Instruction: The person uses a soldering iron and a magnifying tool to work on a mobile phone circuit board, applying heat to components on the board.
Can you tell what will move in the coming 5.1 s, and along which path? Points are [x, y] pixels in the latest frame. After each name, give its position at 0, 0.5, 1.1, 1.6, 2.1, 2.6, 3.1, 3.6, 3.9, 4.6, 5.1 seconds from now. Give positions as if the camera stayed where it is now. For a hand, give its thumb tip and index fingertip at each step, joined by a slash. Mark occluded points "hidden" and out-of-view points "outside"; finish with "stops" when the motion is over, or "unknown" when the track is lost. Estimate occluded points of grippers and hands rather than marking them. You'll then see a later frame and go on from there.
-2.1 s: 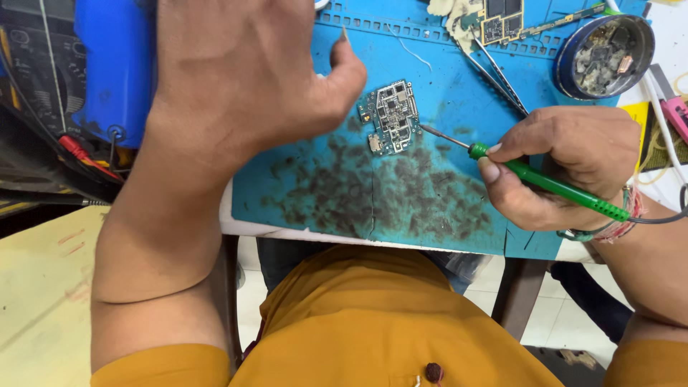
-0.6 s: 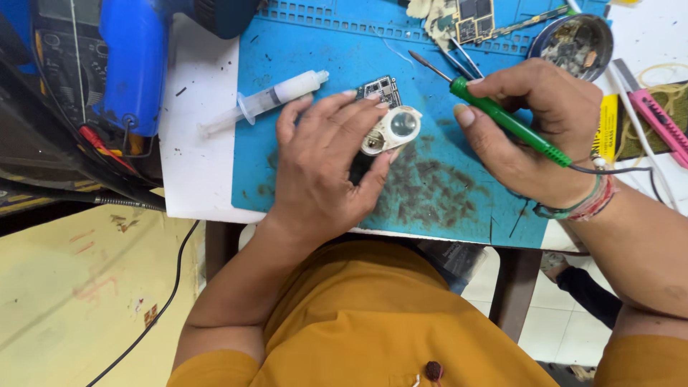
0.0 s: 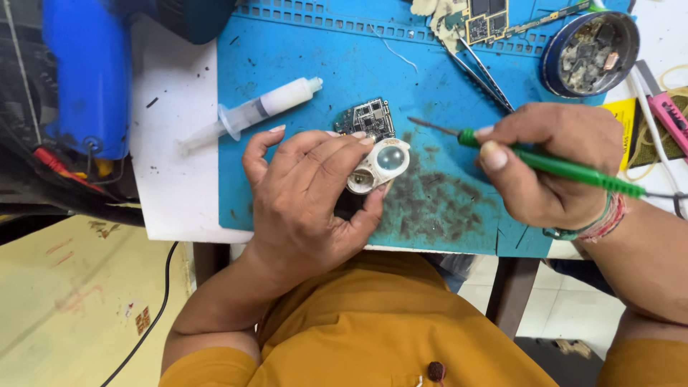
green soldering iron: [527, 157] [519, 187] [514, 186] [504, 186] stops
left hand: [381, 186]/[366, 143] [392, 186]/[375, 146] [397, 188]/[373, 146] stops
right hand: [488, 137]/[500, 136] [478, 172]/[488, 163] [474, 172]/[482, 163] [469, 172]/[477, 163] [468, 173]/[473, 164] [466, 171]/[475, 163] [465, 172]/[471, 161] [465, 171]/[472, 160] [466, 173]/[474, 165] [465, 175]/[474, 167] [464, 170]/[473, 161]

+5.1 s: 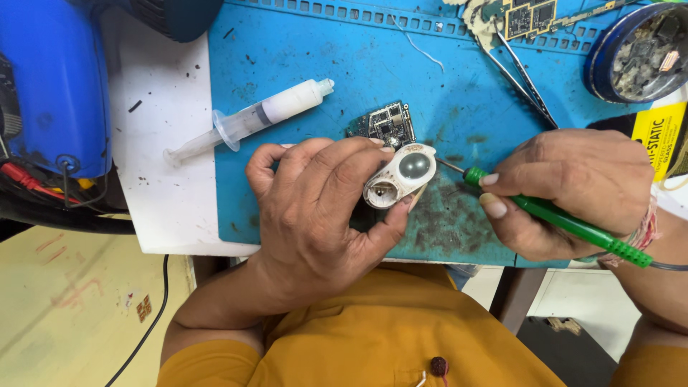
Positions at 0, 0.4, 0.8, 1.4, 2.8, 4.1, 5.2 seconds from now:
white magnifying loupe: [400, 176] [401, 170] [401, 171] hidden [402, 170] [401, 166] [399, 162]

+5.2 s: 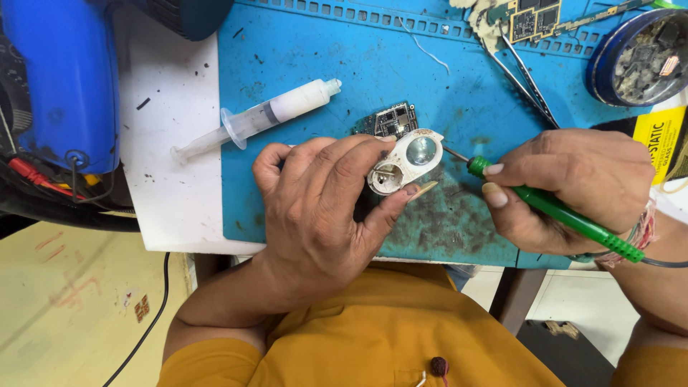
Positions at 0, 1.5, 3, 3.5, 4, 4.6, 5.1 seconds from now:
green soldering iron: [531, 198] [524, 192] [563, 161] [631, 68] [525, 172] [528, 179] [529, 179]
white magnifying loupe: [405, 162] [404, 160] [333, 74] [325, 68] [328, 78] stops
small phone circuit board: [389, 127] [389, 127] [390, 154] [395, 152] [391, 152] [399, 151] [399, 152]
left hand: [412, 195]/[384, 145] [410, 193]/[382, 141] [408, 190]/[357, 131] [413, 203]/[361, 145] [414, 213]/[386, 150] [422, 217]/[388, 151] [423, 215]/[389, 151]
right hand: [487, 177]/[501, 168] [484, 180]/[503, 167] [527, 152]/[523, 128] [601, 67]/[587, 59] [498, 152]/[509, 149] [497, 154]/[507, 153] [490, 154]/[505, 151]

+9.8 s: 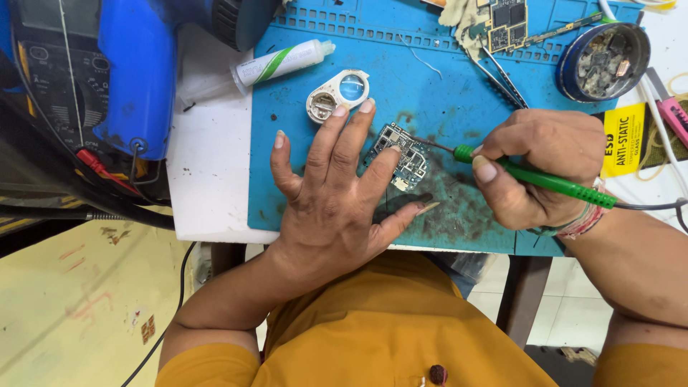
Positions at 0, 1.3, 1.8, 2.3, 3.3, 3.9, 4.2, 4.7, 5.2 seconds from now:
green soldering iron: [514, 171] [513, 169] [516, 162] [535, 143] [524, 136] [519, 137] [515, 140] [511, 145] [511, 151]
small phone circuit board: [398, 157] [397, 161] [399, 158] [393, 138] [400, 124] [390, 125] stops
left hand: [420, 211]/[391, 156] [416, 214]/[396, 159] [408, 192]/[396, 155] [404, 179]/[392, 140] [393, 156]/[395, 98] [377, 162]/[394, 88] stops
right hand: [482, 152]/[491, 151] [485, 155]/[491, 158] [487, 149]/[493, 151] [508, 130]/[512, 133] [498, 124]/[500, 121] [492, 128]/[498, 122] [486, 131]/[493, 126] [484, 137]/[489, 132] [483, 144]/[488, 139]

